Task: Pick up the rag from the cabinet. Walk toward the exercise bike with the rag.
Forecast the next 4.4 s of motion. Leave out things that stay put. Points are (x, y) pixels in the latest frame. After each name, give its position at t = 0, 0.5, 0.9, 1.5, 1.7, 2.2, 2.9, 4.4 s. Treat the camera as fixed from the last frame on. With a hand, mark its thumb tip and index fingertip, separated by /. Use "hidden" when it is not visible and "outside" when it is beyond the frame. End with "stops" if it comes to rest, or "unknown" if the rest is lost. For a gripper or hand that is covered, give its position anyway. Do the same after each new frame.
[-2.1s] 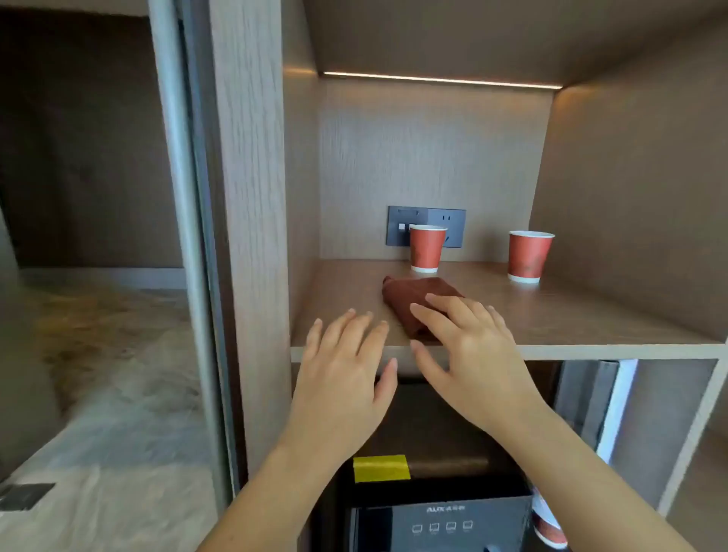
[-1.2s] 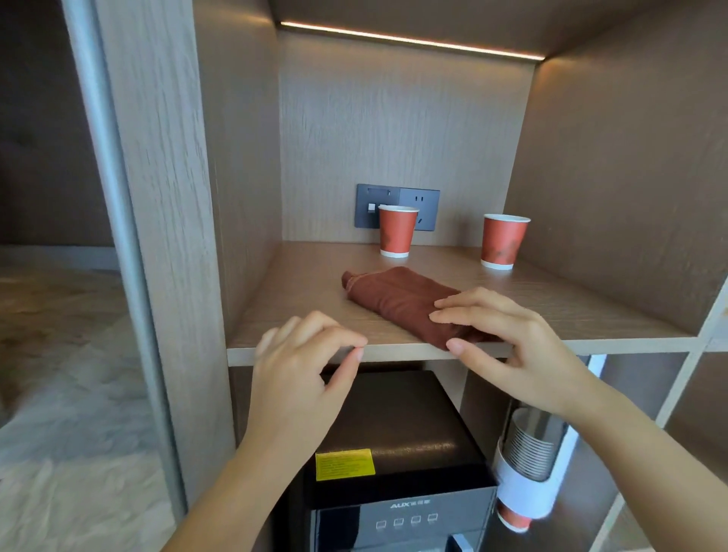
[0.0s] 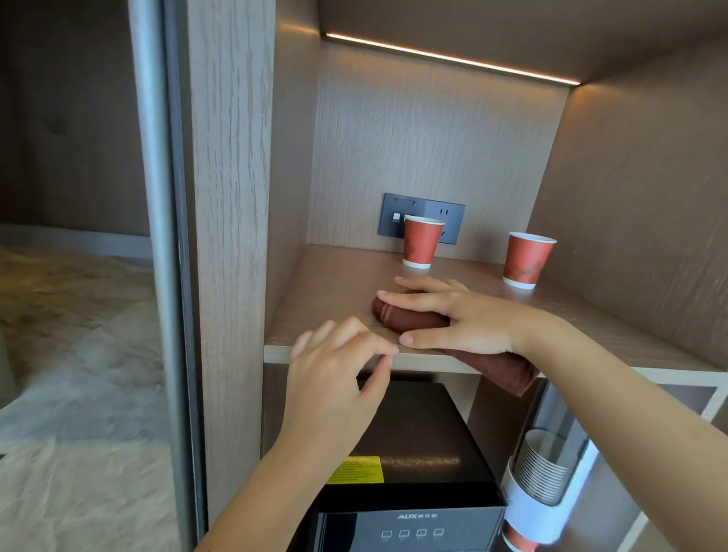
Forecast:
reddish-brown rag: (438, 327) (449, 334) (442, 361) (319, 510) outside hidden hidden hidden
left hand: (387, 359)/(390, 359) (382, 363)/(390, 360) (335, 403)/(348, 383) outside outside unknown
right hand: (397, 337)/(371, 293) (401, 338)/(375, 317) (398, 356)/(387, 318) (271, 547)/(264, 466) outside unknown

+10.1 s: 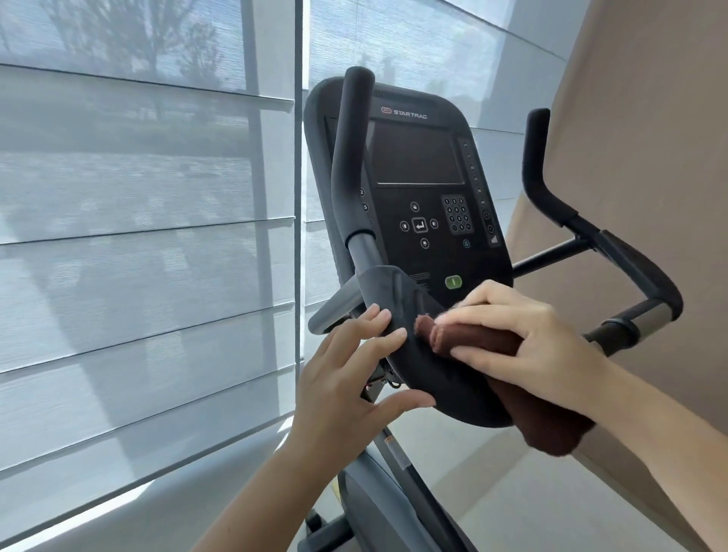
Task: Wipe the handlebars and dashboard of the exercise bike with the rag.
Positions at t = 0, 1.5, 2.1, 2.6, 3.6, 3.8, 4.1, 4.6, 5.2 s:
reddish-brown rag: (500, 355) (420, 332) (398, 300) (415, 316) (389, 331) (406, 355) (447, 384) (519, 395) (500, 405)
left hand: (434, 388)/(404, 329) (370, 312)/(381, 259) (376, 288)/(396, 262) (380, 295)/(395, 266) (372, 313)/(391, 269) (372, 326)/(391, 271) (387, 343)/(403, 283) (409, 374)/(411, 304) (409, 373)/(411, 301)
right hand: (447, 351)/(428, 325) (382, 320)/(376, 295) (371, 288)/(364, 265) (410, 277)/(427, 265) (391, 292)/(413, 283) (406, 314)/(428, 301) (434, 338)/(454, 320) (493, 353)/(497, 331) (464, 363)/(469, 336)

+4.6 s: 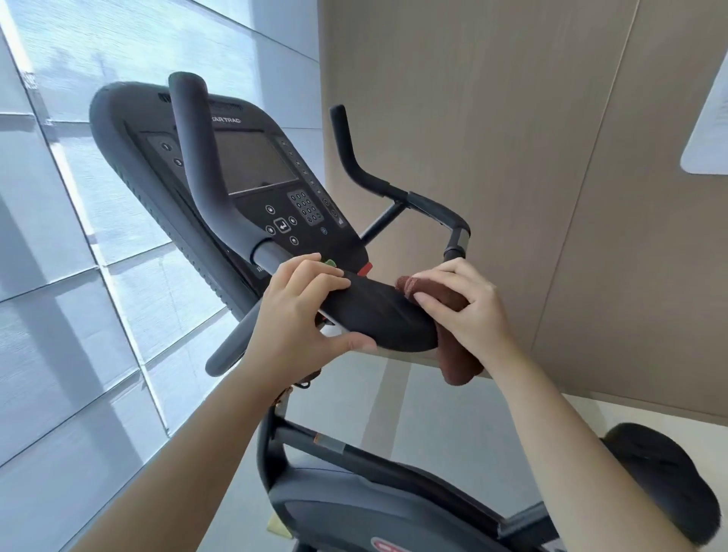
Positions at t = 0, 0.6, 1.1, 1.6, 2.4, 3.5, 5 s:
reddish-brown rag: (448, 312) (448, 322) (386, 292) (296, 234) (260, 215) (247, 183) (186, 199)
left hand: (378, 338)/(344, 286) (380, 336)/(344, 284) (326, 294)/(286, 256) (264, 244)/(222, 200) (251, 251)/(194, 163) (244, 239)/(195, 166) (197, 227)/(205, 208)
right hand: (419, 293)/(414, 278) (411, 308)/(405, 287) (344, 281)/(333, 263) (257, 220)/(243, 198) (219, 218)/(202, 204) (208, 168)/(199, 139) (179, 202)/(181, 182)

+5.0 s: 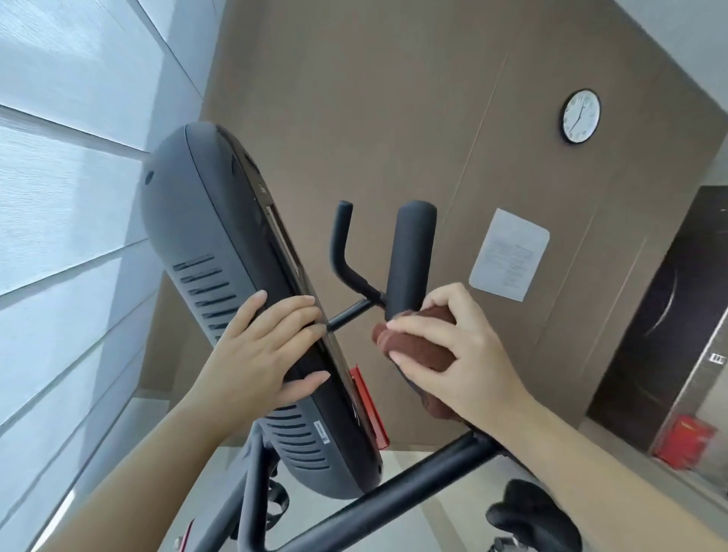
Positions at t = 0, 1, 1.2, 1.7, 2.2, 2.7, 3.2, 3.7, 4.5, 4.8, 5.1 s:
reddish-brown rag: (428, 353) (460, 416) (491, 432) (573, 462) (595, 472) (599, 462) (572, 453) (532, 416) (508, 402) (515, 402) (534, 421)
left hand: (328, 362)/(314, 328) (324, 365)/(316, 329) (363, 398)/(360, 360) (447, 428)/(442, 387) (549, 461)/(530, 422) (563, 455)/(537, 436) (567, 452)/(538, 440) (564, 449)/(544, 450) (572, 455)/(552, 455) (567, 446)/(549, 444) (557, 432)/(547, 440)
right hand: (393, 349)/(389, 321) (442, 423)/(434, 407) (469, 444)/(462, 426) (537, 467)/(523, 448) (552, 441)/(542, 420) (563, 436)/(557, 419) (542, 431)/(537, 417) (514, 397)/(509, 382) (498, 394)/(484, 392) (503, 399)/(502, 401) (538, 422)/(518, 423)

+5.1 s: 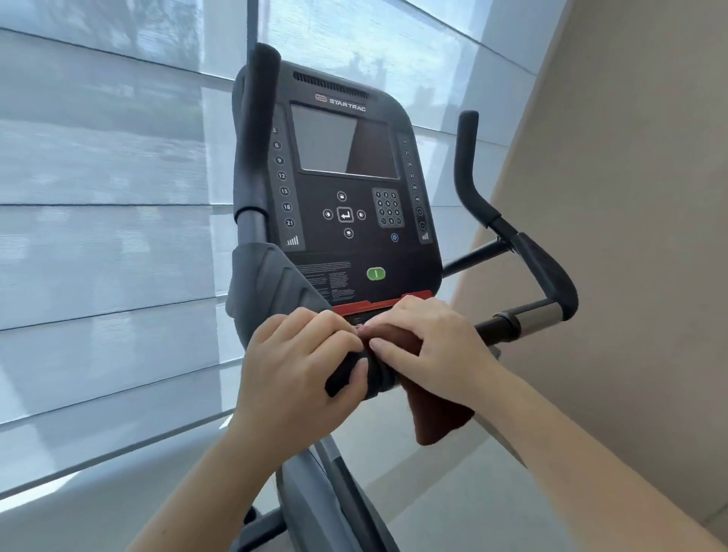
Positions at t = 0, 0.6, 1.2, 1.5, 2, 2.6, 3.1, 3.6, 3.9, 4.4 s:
reddish-brown rag: (415, 366) (424, 359) (444, 362) (409, 369) (435, 360) (475, 346) (513, 334) (543, 323) (531, 329) (525, 329)
left hand: (362, 349)/(352, 352) (353, 346)/(349, 350) (348, 348)/(348, 352) (345, 343)/(346, 351) (343, 343)/(344, 350) (384, 359)/(375, 351) (494, 346)/(483, 330) (483, 333)/(480, 328) stops
right hand: (373, 336)/(359, 325) (394, 333)/(379, 324) (432, 346)/(438, 324) (376, 361)/(387, 336) (420, 344)/(420, 319) (468, 324)/(461, 307) (506, 312)/(502, 297) (524, 301)/(512, 293) (504, 307)/(488, 303) (524, 310)/(517, 295)

